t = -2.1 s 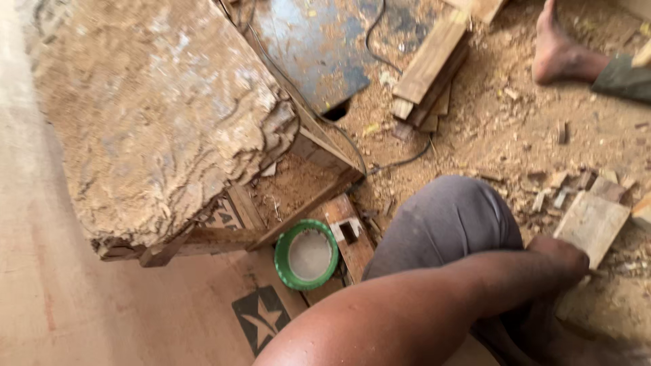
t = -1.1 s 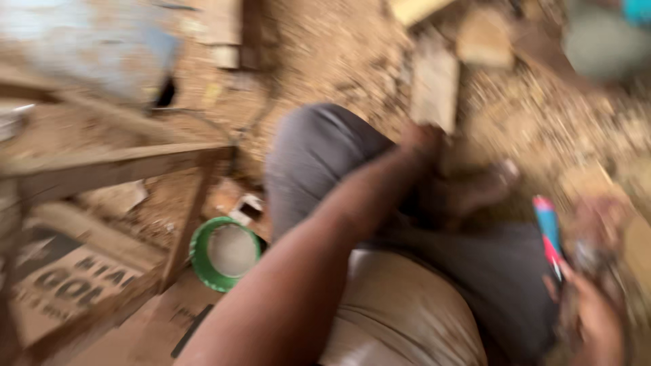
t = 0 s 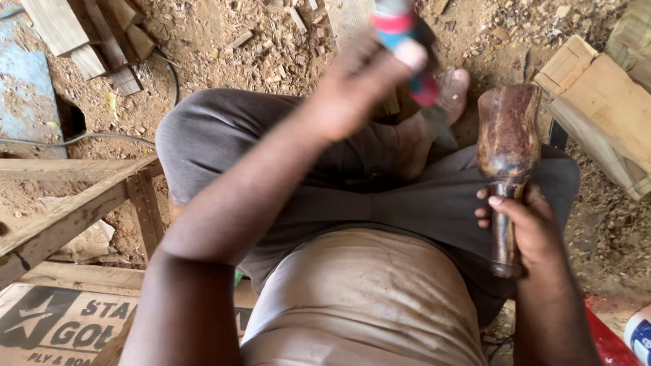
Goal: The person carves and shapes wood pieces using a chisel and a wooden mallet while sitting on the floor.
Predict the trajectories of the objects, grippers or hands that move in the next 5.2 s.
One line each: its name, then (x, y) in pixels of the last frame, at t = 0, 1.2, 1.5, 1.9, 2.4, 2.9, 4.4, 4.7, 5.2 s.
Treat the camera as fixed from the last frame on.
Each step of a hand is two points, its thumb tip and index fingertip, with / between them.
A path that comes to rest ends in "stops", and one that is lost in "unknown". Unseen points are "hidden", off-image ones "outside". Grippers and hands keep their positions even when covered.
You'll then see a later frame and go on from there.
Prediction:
chisel with blue and red handle: (415, 76) hidden hidden (379, 51) hidden hidden hidden hidden (345, 69)
wooden mallet: (508, 163) (507, 153) (509, 138) (534, 96) (433, 102) (437, 103) (391, 108) (382, 3) (507, 130)
right hand: (498, 200)/(499, 178) (495, 186)/(499, 168) (489, 187)/(502, 159) (490, 136)/(560, 62) (429, 133)/(474, 66) (474, 142)/(510, 55) (432, 130)/(492, 61) (436, 105)/(513, 26) (481, 193)/(501, 160)

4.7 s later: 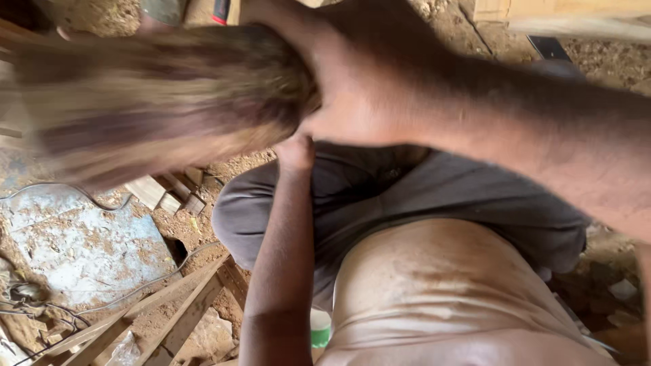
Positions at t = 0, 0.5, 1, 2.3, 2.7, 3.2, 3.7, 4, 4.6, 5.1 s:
chisel with blue and red handle: hidden (280, 115) (325, 49) (336, 60) (329, 56) (237, 107) (283, 116) (281, 110) (210, 122) (250, 120)
wooden mallet: (193, 102) (417, 75) (511, 130) (506, 81) (444, 77) (544, 145) (538, 121) (499, 86) (440, 95) (438, 108)
left hand: (306, 108)/(300, 112) (283, 96)/(281, 108) (336, 48)/(329, 37) (347, 69)/(347, 47) (334, 65)/(338, 52) (258, 108)/(257, 97) (320, 114)/(303, 113) (323, 107)/(314, 105) (225, 96)/(221, 97) (280, 104)/(271, 94)
right hand: (292, 116)/(278, 49) (429, 134)/(437, 95) (500, 167)/(511, 133) (420, 109)/(430, 51) (442, 124)/(445, 70) (511, 185)/(525, 163) (505, 160)/(518, 145) (446, 150)/(466, 112) (414, 138)/(428, 102) (585, 130)/(593, 106)

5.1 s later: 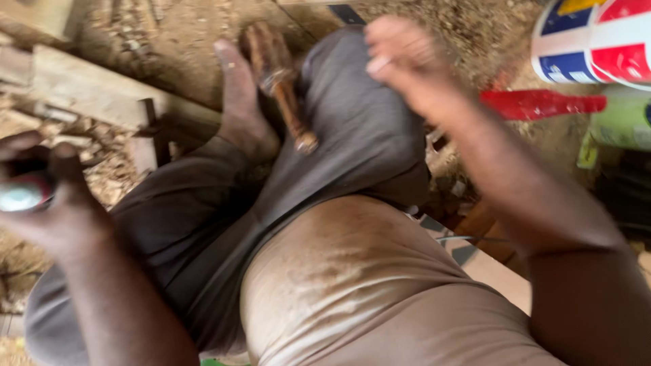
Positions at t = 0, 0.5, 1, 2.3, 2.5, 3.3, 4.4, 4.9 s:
chisel with blue and red handle: (28, 191) (78, 183) (161, 181) (185, 126) (228, 121) hidden (174, 142) (196, 28)
wooden mallet: (278, 81) (278, 81) (278, 81) hidden hidden hidden (288, 29) (296, 46)
short wood piece with tenon: (146, 148) (146, 148) hidden hidden hidden hidden (197, 143) hidden
left hand: (65, 154)/(42, 148) (112, 150)/(85, 151) (167, 189)/(140, 166) (196, 136)/(170, 123) (232, 140)/(212, 127) (216, 149)/(194, 130) (190, 143)/(148, 139) (225, 39)/(172, 3)
right hand: (380, 63)/(378, 40) (440, 110)/(417, 113) (284, 115)/(267, 80) (185, 108)/(186, 100) (121, 83)/(97, 79) (141, 32)/(158, 59) (285, 48)/(276, 64) (298, 59)/(288, 73)

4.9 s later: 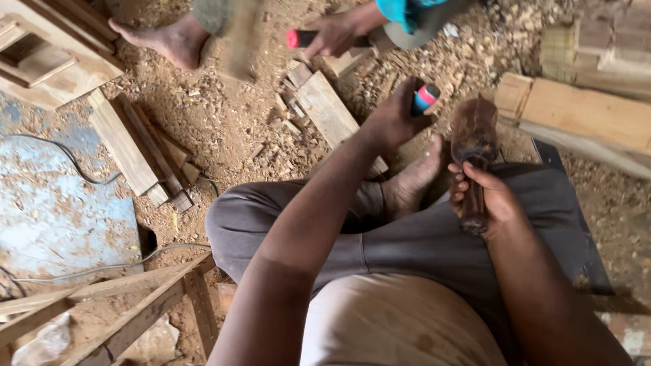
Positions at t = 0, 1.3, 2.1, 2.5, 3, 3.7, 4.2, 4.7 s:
chisel with blue and red handle: (421, 102) (403, 107) (286, 106) (324, 157) (339, 155) (304, 101) (304, 93) (310, 111)
wooden mallet: (473, 155) (528, 152) (536, 135) (546, 146) (528, 140) (531, 140) (532, 131) (386, 104)
short wood piece with tenon: hidden hidden (328, 155) (338, 159) (352, 153) (327, 138) stops
left hand: (433, 119)/(421, 81) (419, 119)/(406, 108) (321, 106)/(314, 91) (320, 166)/(323, 150) (328, 160)/(324, 155) (334, 109)/(324, 105) (334, 90)/(328, 89) (342, 109)/(328, 117)
right hand: (470, 165)/(453, 167) (508, 201)/(514, 187) (511, 179)/(520, 175) (516, 188)/(524, 186) (509, 181)/(514, 179) (514, 180)/(519, 179) (507, 178)/(516, 169) (372, 165)/(390, 94)

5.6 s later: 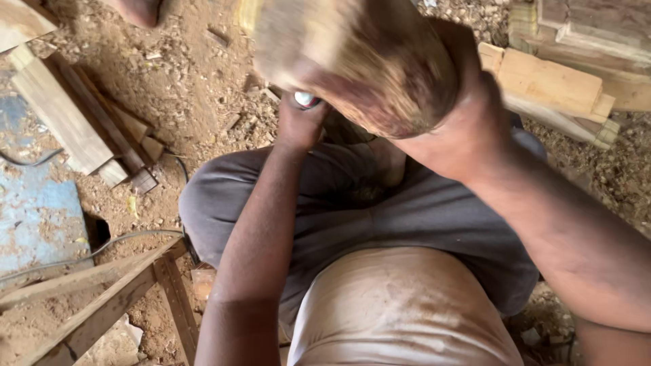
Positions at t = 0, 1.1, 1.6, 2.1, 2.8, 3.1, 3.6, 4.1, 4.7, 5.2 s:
chisel with blue and red handle: (305, 100) (323, 95) (340, 137) (296, 104) (312, 88) (304, 99) hidden hidden (310, 107) (241, 100)
wooden mallet: (366, 66) (474, 147) (505, 153) (506, 157) (518, 147) (422, 97) (331, 102) (342, 93) (510, 151) (510, 143)
left hand: (327, 101)/(320, 89) (354, 93)/(344, 85) (354, 118)/(347, 107) (326, 105)/(317, 96) (351, 87)/(344, 77) (333, 98)/(330, 89) (306, 91)/(310, 86) (323, 102)/(320, 84) (333, 107)/(326, 102) (282, 85)/(264, 67)
right hand: (366, 125)/(386, 59) (466, 196)/(478, 148) (494, 187)/(504, 167) (494, 187)/(503, 165) (497, 181)/(512, 159) (405, 151)/(431, 97) (342, 135)/(358, 66) (361, 142)/(377, 68) (496, 177)/(505, 165) (500, 168)/(506, 158)

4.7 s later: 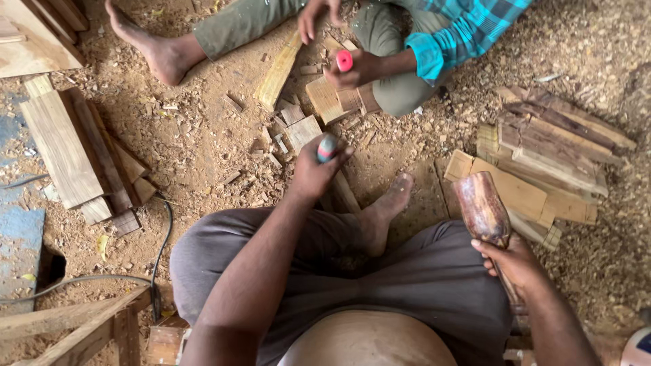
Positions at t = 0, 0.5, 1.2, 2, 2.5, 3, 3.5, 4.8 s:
chisel with blue and red handle: (328, 149) (283, 131) (307, 155) (304, 169) (300, 194) (335, 153) (398, 155) (400, 166)
wooden mallet: (488, 226) (489, 219) (492, 221) (485, 195) (447, 214) (501, 230) (490, 236) (525, 222)
short wood piece with tenon: (313, 180) (313, 180) (306, 180) hidden hidden (345, 201) (345, 201) hidden
left hand: (349, 154)/(343, 148) (323, 128)/(310, 109) (325, 168)/(304, 174) (319, 183)/(311, 161) (326, 187)/(320, 159) (358, 165)/(345, 146) (412, 168)/(400, 156) (411, 183)/(402, 170)
right hand: (474, 246)/(482, 237) (479, 238)/(485, 231) (480, 238)/(484, 230) (477, 222)/(475, 220) (451, 241)/(447, 234) (490, 242)/(486, 243) (479, 245)/(476, 245) (487, 219)/(504, 211)

